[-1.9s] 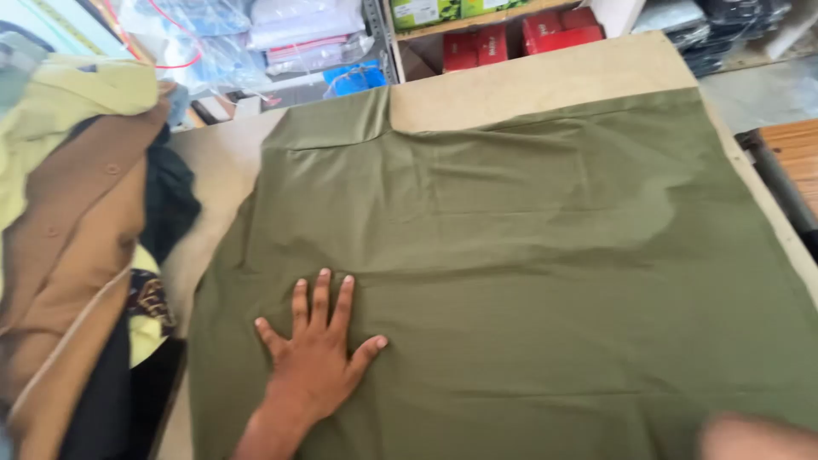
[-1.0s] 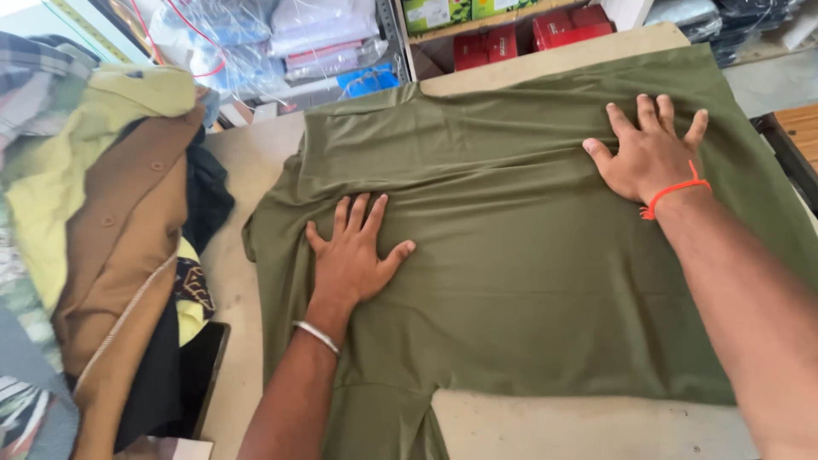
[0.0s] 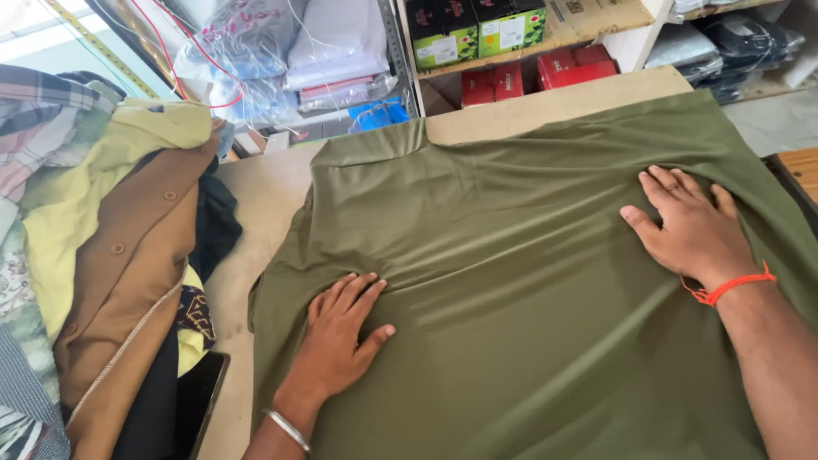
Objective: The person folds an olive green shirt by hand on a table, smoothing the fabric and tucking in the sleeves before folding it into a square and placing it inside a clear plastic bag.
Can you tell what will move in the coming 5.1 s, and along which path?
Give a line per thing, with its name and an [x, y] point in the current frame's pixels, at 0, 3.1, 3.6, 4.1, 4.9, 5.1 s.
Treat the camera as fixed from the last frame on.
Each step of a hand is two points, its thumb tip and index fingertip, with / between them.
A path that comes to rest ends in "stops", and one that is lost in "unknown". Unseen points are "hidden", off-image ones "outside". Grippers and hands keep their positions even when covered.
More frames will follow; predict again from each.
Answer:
olive green shirt: [524, 300] [512, 336] [518, 321] [517, 312] [530, 320] [532, 322]
left hand: [390, 327]/[381, 281] outside [350, 360]/[291, 303] outside/[289, 398] outside outside
right hand: [630, 211]/[653, 171] [548, 439]/[571, 359] outside/[466, 382] outside outside outside

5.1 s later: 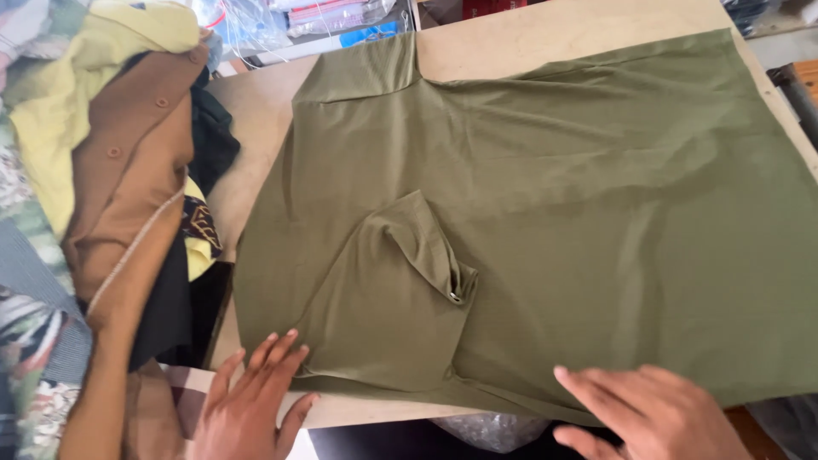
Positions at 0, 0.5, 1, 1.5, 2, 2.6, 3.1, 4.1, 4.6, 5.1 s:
olive green shirt: [524, 236] [521, 235] [507, 223] [505, 218] [505, 219] [515, 235] [528, 237] [515, 236] stops
left hand: [304, 390]/[298, 354] [394, 263]/[390, 197] [389, 211]/[382, 208] [390, 200]/[376, 175] [428, 247]/[421, 196] [433, 238]/[423, 187] [482, 212]/[470, 152] [462, 199]/[444, 154] stops
right hand: [564, 430]/[568, 381] [433, 310]/[469, 277] [462, 270]/[458, 247] [491, 227]/[484, 198] [457, 294]/[450, 233] [512, 188]/[530, 146] [512, 198]/[532, 152] stops

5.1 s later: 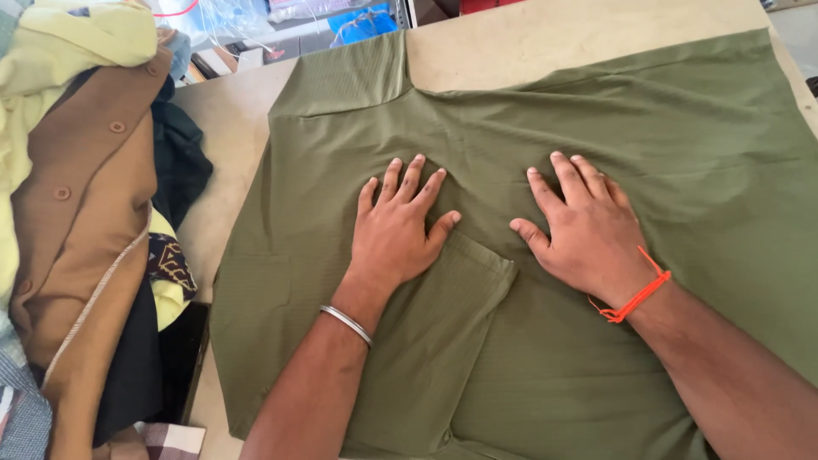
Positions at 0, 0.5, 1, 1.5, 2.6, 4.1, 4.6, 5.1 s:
left hand: [455, 216]/[438, 170] [455, 215]/[438, 169] [452, 211]/[437, 160] [344, 85]/[305, 30] [290, 85]/[285, 55] [446, 133]/[452, 74] [429, 194]/[396, 169] [407, 305]/[425, 292]

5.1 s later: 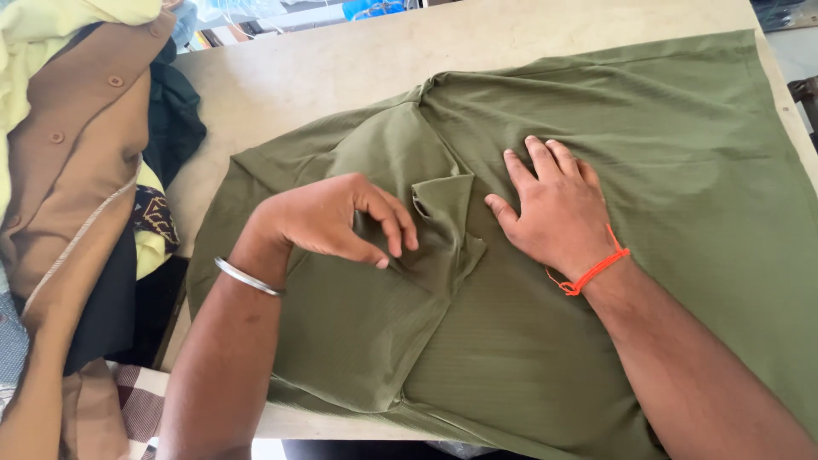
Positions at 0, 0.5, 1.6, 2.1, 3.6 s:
left hand: [381, 264]/[398, 252] [445, 218]/[465, 189] [492, 308]/[487, 234] [478, 291]/[469, 215] [274, 400]/[266, 363]
right hand: [491, 199]/[511, 153] [491, 198]/[512, 151] [504, 179]/[509, 142] [550, 147]/[563, 96] [670, 449]/[693, 401]

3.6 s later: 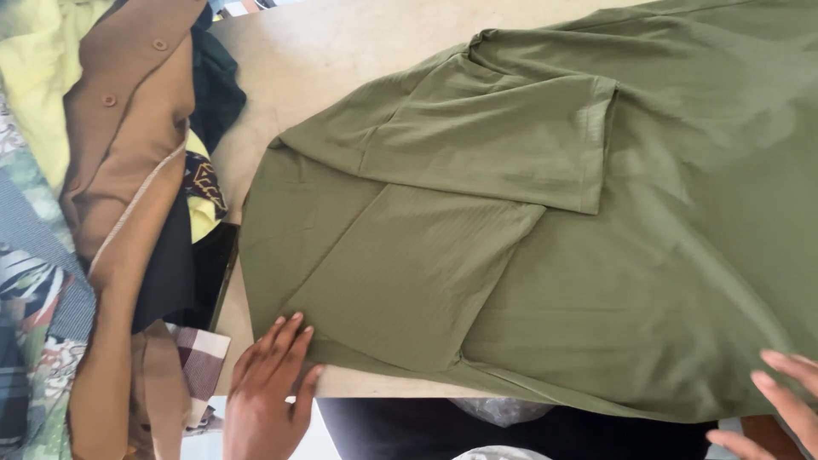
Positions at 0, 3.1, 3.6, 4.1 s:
olive green shirt: [543, 217] [542, 204] [557, 185] [552, 178]
left hand: [313, 366]/[304, 329] [314, 205]/[318, 201] [304, 214]/[307, 203] [367, 99]/[355, 80]

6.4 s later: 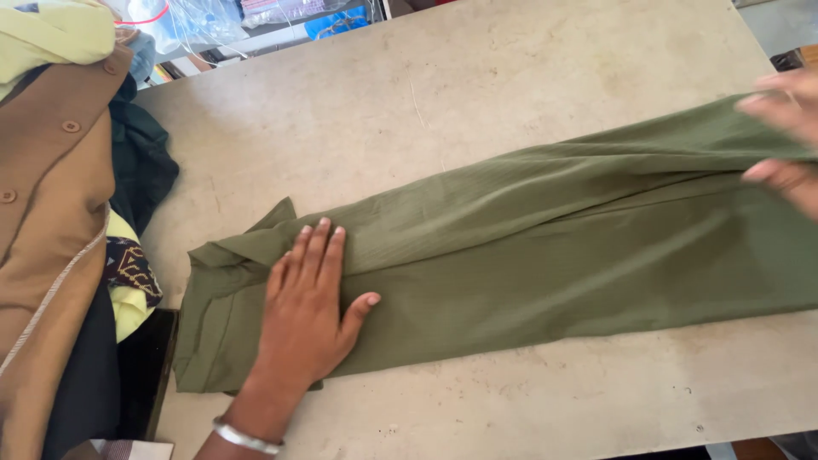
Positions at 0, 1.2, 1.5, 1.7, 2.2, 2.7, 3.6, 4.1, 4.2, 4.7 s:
olive green shirt: [505, 256] [495, 271] [472, 257] [488, 240] [488, 233] [487, 214] [468, 238] stops
left hand: [374, 290]/[340, 231] [311, 159]/[295, 142] [310, 161]/[297, 142] [311, 157]/[306, 146] [316, 155]/[314, 148] [327, 161]/[321, 151] [327, 168]/[318, 148] [342, 176]/[332, 145] [388, 199]/[377, 152] [467, 267]/[471, 200]

